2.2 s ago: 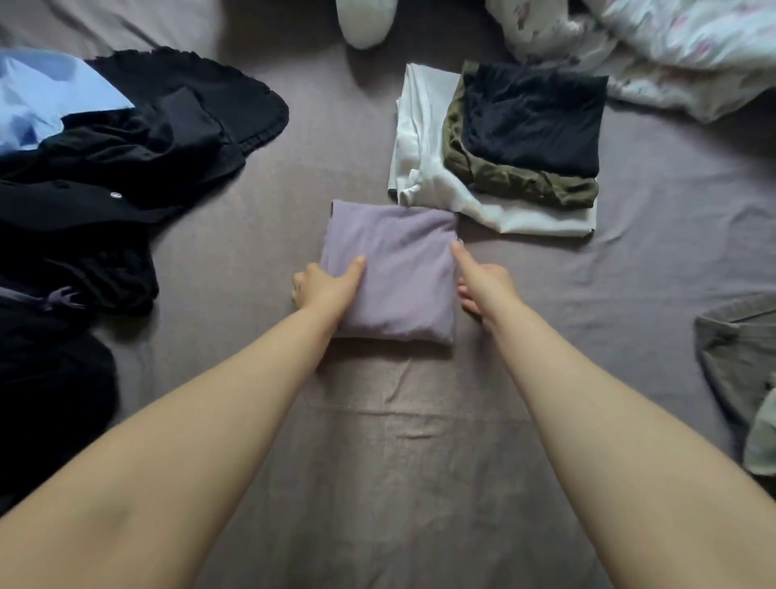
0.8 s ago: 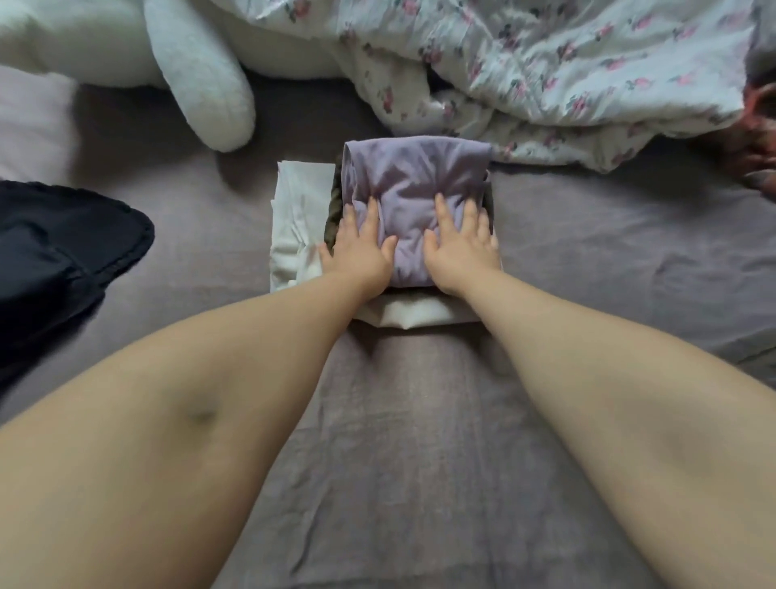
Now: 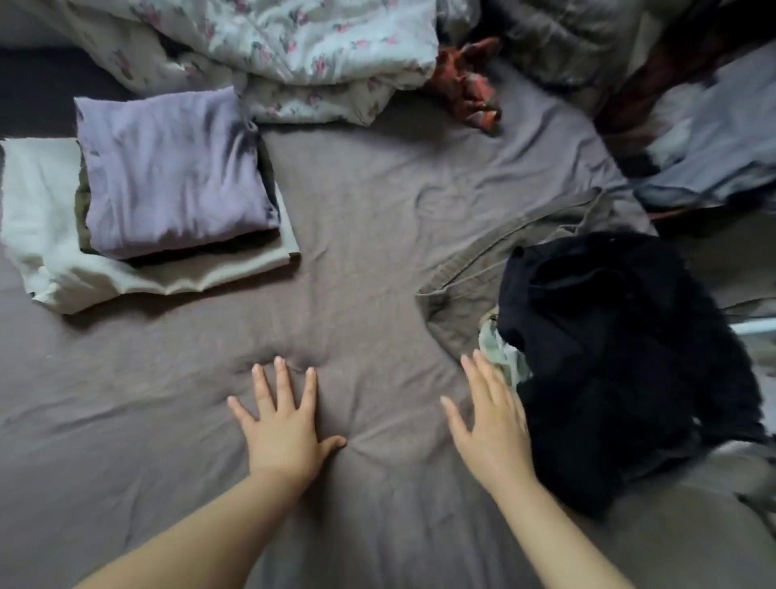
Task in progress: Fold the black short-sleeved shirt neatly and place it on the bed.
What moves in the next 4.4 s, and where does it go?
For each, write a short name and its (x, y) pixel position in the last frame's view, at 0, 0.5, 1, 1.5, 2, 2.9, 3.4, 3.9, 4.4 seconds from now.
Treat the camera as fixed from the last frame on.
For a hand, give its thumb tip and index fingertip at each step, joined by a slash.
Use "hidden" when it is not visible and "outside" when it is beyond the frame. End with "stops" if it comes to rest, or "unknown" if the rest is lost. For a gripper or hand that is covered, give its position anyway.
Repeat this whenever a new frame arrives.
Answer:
black fabric shorts: (594, 358) (594, 358) (531, 386) (229, 515) (248, 495) outside outside outside outside
left hand: (348, 432)/(309, 365) (353, 444)/(321, 387) outside/(446, 502) outside outside outside unknown
right hand: (441, 398)/(463, 356) (536, 390)/(554, 369) (416, 448)/(423, 412) outside/(116, 555) outside/(195, 584) outside unknown

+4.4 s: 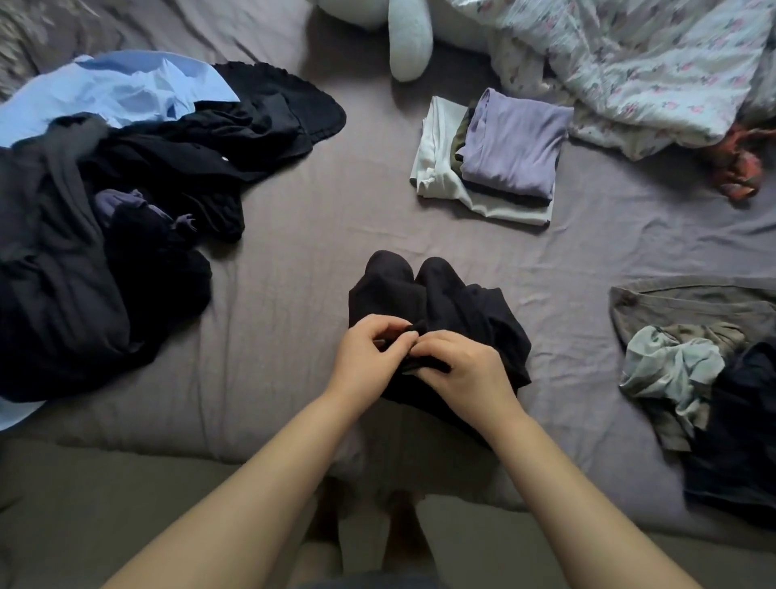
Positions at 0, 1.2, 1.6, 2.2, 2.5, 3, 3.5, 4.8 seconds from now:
black fabric shorts: (436, 328) (432, 327) (436, 323) (433, 327) (453, 351) (434, 338) (416, 332) (431, 316)
left hand: (413, 332)/(414, 326) (396, 319)/(400, 311) (389, 307)/(405, 296) (373, 346)/(373, 306) (355, 306)/(379, 270) (369, 302)/(385, 265) (362, 358)/(339, 330) (341, 374)/(363, 340)
right hand: (418, 366)/(410, 352) (408, 326)/(412, 300) (402, 322)/(388, 301) (420, 336)/(429, 305) (560, 368)/(554, 344) (500, 311)/(501, 300) (446, 379)/(470, 365) (540, 383)/(527, 367)

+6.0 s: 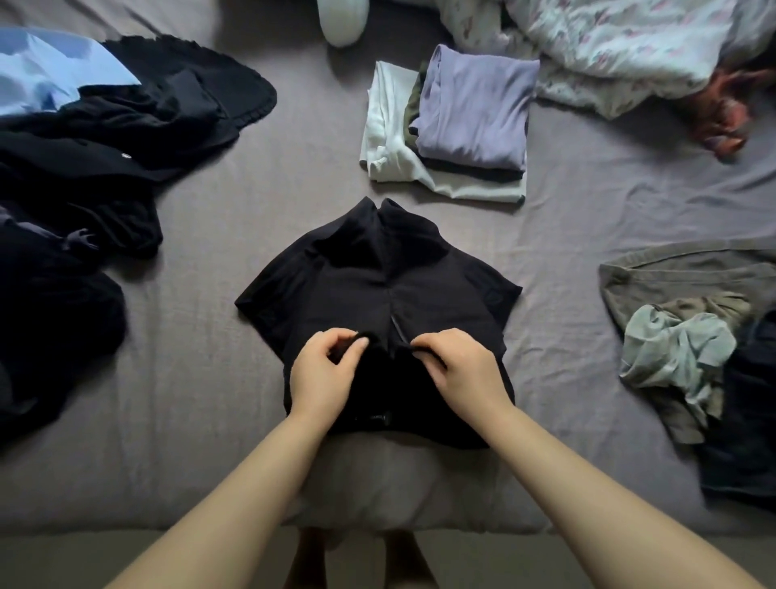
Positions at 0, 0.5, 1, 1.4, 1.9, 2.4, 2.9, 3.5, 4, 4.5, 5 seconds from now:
black fabric shorts: (388, 318) (380, 319) (375, 317) (370, 315) (372, 317) (381, 320) (383, 322) (381, 326) stops
left hand: (363, 336)/(361, 336) (384, 345)/(390, 346) (372, 355)/(378, 338) (346, 357)/(363, 345) (354, 365)/(365, 351) (375, 391)/(383, 382) (369, 383)/(372, 388) (361, 272)/(385, 260) (371, 293)/(386, 275) (374, 305)/(388, 275) (376, 309)/(389, 275)
right hand: (420, 351)/(414, 350) (403, 342)/(396, 347) (389, 353)/(374, 333) (371, 360)/(367, 353) (385, 369)/(384, 359) (397, 393)/(398, 386) (396, 391)/(396, 383) (394, 319)/(384, 313) (381, 325)/(381, 316) (389, 321)/(388, 321) (393, 380)/(393, 384)

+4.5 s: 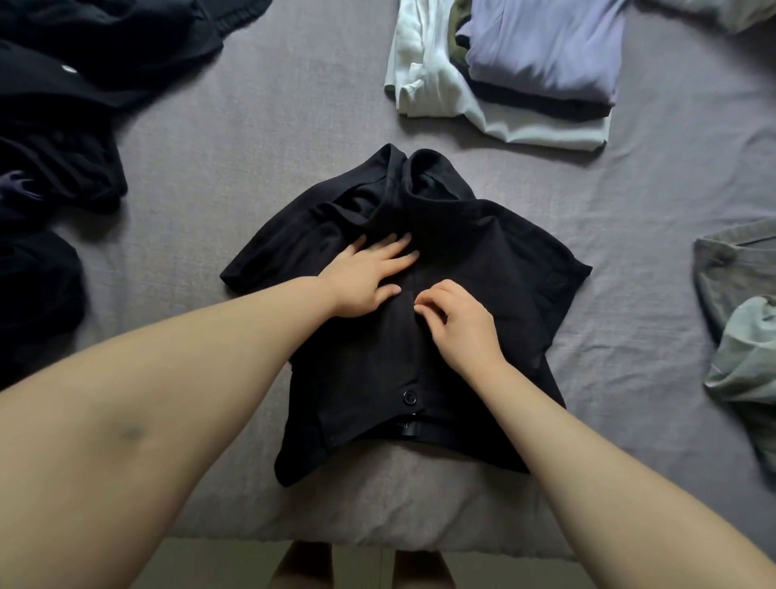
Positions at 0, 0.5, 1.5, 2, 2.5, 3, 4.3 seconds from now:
black fabric shorts: (406, 313) (409, 318) (420, 335) (476, 280) (407, 365) (369, 380) (386, 388)
left hand: (398, 283)/(417, 245) (399, 287)/(418, 244) (285, 457)/(283, 423) outside/(63, 258) (206, 483)/(187, 487) (177, 544)/(183, 468) (419, 289)/(426, 243)
right hand: (417, 305)/(415, 304) (420, 381)/(419, 385) (561, 464)/(572, 408) outside (616, 484)/(649, 500) (560, 532)/(533, 485) (518, 310)/(510, 270)

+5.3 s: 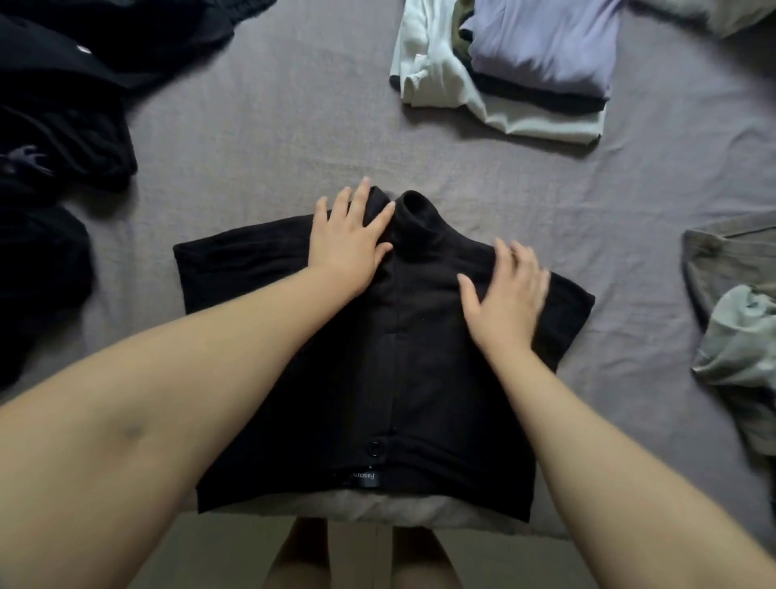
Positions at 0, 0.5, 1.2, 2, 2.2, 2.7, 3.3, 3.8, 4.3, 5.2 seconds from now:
black fabric shorts: (382, 355) (382, 369) (268, 351) (268, 367) (274, 365) (305, 355) (437, 274) (448, 332) (449, 341) (757, 73)
left hand: (391, 238)/(391, 197) (407, 326)/(392, 270) (198, 378)/(208, 351) (200, 292)/(199, 322) (210, 303)/(215, 313) (211, 285)/(170, 258) (343, 296)/(352, 198) (396, 221)/(347, 231) (385, 319)/(348, 286) (699, 163)/(670, 160)
right hand: (467, 278)/(501, 245) (495, 372)/(513, 337) (173, 380)/(154, 321) (338, 310)/(372, 284) (341, 301)/(354, 323) (402, 298)/(427, 246) (554, 295)/(560, 259) (504, 266)/(520, 275) (483, 380)/(511, 313) outside

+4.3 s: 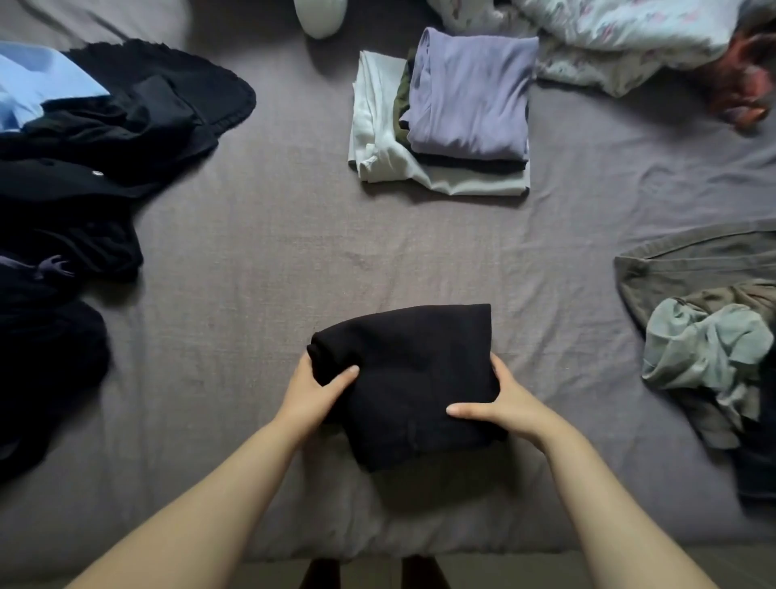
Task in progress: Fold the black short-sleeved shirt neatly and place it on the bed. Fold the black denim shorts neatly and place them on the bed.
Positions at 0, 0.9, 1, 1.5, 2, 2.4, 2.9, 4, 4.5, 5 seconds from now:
black fabric shorts: (415, 380) (628, 137) (616, 132) (592, 142) (593, 152) (579, 161) (596, 150) stops
black denim shorts: (759, 443) (759, 443) (759, 443) (759, 443) (759, 443) (759, 443) (759, 443) outside (494, 355) (389, 357)
left hand: (361, 366)/(329, 339) (604, 206)/(584, 204) (609, 196)/(589, 197) (588, 214)/(588, 210) (588, 154)/(566, 129) (583, 178)/(559, 143) (613, 335)/(587, 298) (734, 461)/(709, 428) (377, 391)/(379, 382) (336, 421)/(294, 397)
right hand: (445, 411)/(471, 347) (667, 79)/(702, 39) (643, 72)/(663, 45) (619, 93)/(622, 121) (574, 115)/(569, 94) (564, 130)/(569, 97) (682, 390)/(685, 351) (706, 380)/(718, 375) (347, 359)/(358, 333) (401, 466)/(410, 418)

